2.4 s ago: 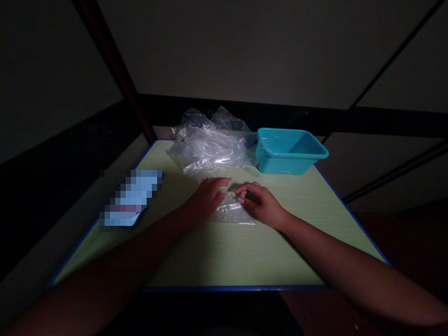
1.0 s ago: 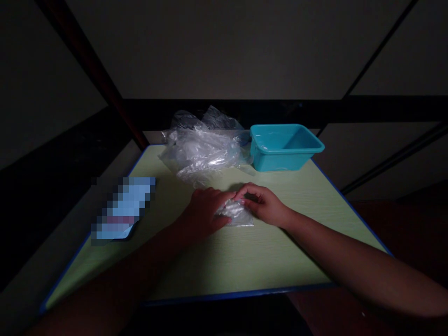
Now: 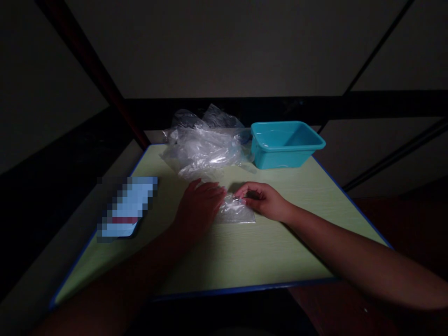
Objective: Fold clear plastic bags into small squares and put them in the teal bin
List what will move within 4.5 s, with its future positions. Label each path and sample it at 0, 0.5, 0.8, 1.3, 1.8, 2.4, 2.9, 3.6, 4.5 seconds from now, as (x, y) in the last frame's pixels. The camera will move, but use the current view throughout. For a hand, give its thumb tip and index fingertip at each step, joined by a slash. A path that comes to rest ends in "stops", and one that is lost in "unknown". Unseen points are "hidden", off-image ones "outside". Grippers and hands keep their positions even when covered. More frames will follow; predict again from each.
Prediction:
clear plastic bag: (233, 209) (233, 211) (234, 213) (230, 213) (236, 222) (220, 209) (228, 215) (231, 213) (236, 211)
left hand: (221, 200)/(228, 196) (222, 204)/(227, 205) (227, 212)/(229, 201) (222, 205)/(224, 205) (238, 215)/(235, 189) (264, 241)/(246, 197) (261, 246)/(236, 200) (252, 236)/(233, 199) (244, 234)/(228, 201)
right hand: (240, 201)/(235, 198) (236, 209)/(232, 200) (236, 205)/(234, 206) (238, 208)/(229, 193) (239, 231)/(223, 209) (245, 231)/(225, 206) (238, 232)/(226, 198) (237, 240)/(226, 198) (240, 203)/(242, 197)

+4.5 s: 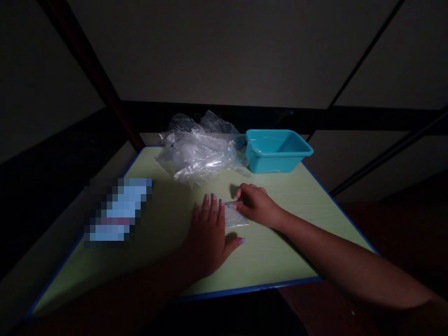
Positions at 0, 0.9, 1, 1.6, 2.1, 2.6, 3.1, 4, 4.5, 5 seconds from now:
left hand: (239, 237)/(223, 204) (243, 237)/(225, 203) (243, 238)/(225, 203) (248, 245)/(233, 204) (249, 247)/(233, 208) (238, 233)/(230, 199) (230, 228)/(229, 226) (221, 214)/(222, 201) (214, 207)/(218, 196) (212, 208)/(216, 197)
right hand: (235, 206)/(237, 200) (236, 204)/(237, 201) (237, 209)/(240, 211) (232, 205)/(236, 212) (239, 204)/(235, 198) (241, 212)/(245, 213) (240, 219)/(240, 221) (232, 214)/(232, 206) (231, 216)/(225, 202) (231, 246)/(220, 223)

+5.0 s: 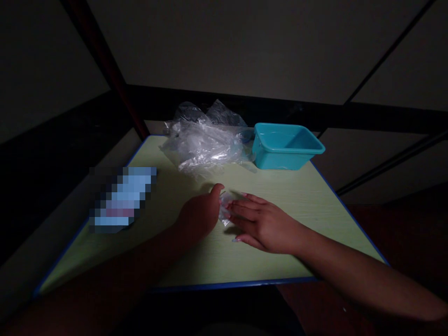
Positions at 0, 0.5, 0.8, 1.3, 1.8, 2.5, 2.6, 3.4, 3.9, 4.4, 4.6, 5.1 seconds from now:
left hand: (216, 201)/(221, 190) (218, 200)/(223, 186) (260, 260)/(261, 213) (244, 222)/(238, 186) (223, 203)/(242, 185) (247, 234)/(239, 195) (247, 238)/(244, 203) (240, 264)/(252, 224) (239, 258)/(247, 195) (203, 189)/(219, 166) (195, 182)/(215, 162) (191, 169)/(215, 163)
right hand: (235, 240)/(224, 217) (238, 263)/(222, 215) (239, 263)/(221, 221) (243, 275)/(224, 223) (233, 264)/(220, 216) (243, 234)/(244, 186) (242, 235)/(242, 184) (225, 232)/(213, 198) (234, 212)/(232, 178) (220, 226)/(215, 195) (221, 226)/(213, 194) (220, 234)/(209, 204)

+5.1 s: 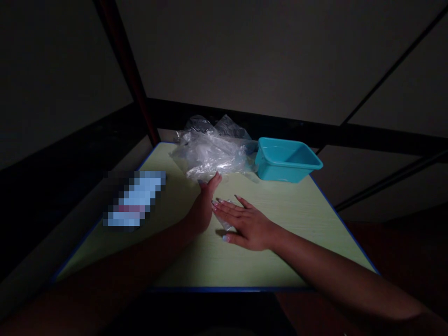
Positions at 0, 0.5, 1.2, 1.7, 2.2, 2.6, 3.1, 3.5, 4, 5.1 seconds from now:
clear plastic bag: (225, 218) (228, 210) (230, 211) (228, 216) (231, 216) (230, 217) (231, 216) (229, 215) (230, 212) (231, 206)
left hand: (200, 176)/(221, 172) (219, 180)/(221, 166) (221, 191)/(218, 167) (212, 178)/(213, 166) (218, 179)/(224, 178) (225, 198)/(244, 204) (230, 202)/(242, 197) (228, 197)/(241, 195) (233, 225)/(238, 199) (225, 206)/(237, 203)
right hand: (223, 240)/(213, 210) (225, 257)/(210, 218) (226, 253)/(211, 217) (231, 216)/(224, 201) (237, 213)/(235, 206) (239, 252)/(231, 243) (239, 246)/(235, 235) (238, 239)/(235, 231) (240, 229)/(234, 221) (249, 218)/(238, 214)

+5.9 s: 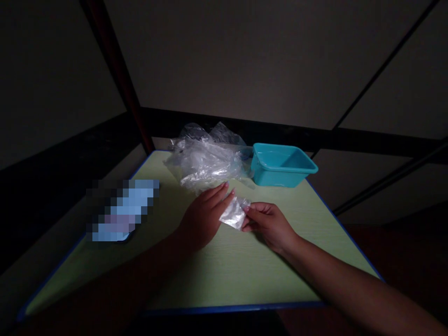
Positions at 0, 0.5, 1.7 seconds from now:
clear plastic bag: (234, 213) (229, 220) (230, 237)
left hand: (223, 208)/(235, 195) (220, 189)/(228, 196) (238, 222)/(234, 217)
right hand: (243, 206)/(241, 217) (239, 217)/(242, 227) (239, 224)/(245, 234)

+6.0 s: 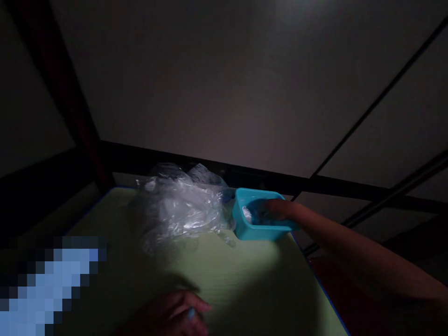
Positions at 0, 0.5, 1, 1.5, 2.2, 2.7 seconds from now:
clear plastic bag: hidden hidden (203, 193) (227, 161) outside outside
left hand: (191, 309)/(204, 312) (183, 277)/(187, 276) (182, 282)/(185, 277) (177, 277)/(182, 263) (193, 305)/(194, 291) (194, 323)/(197, 292)
right hand: (265, 218)/(261, 219) (210, 201)/(209, 197) (196, 191)/(199, 183) (247, 144)/(235, 151) (199, 323)/(205, 303) (206, 311)/(210, 317)

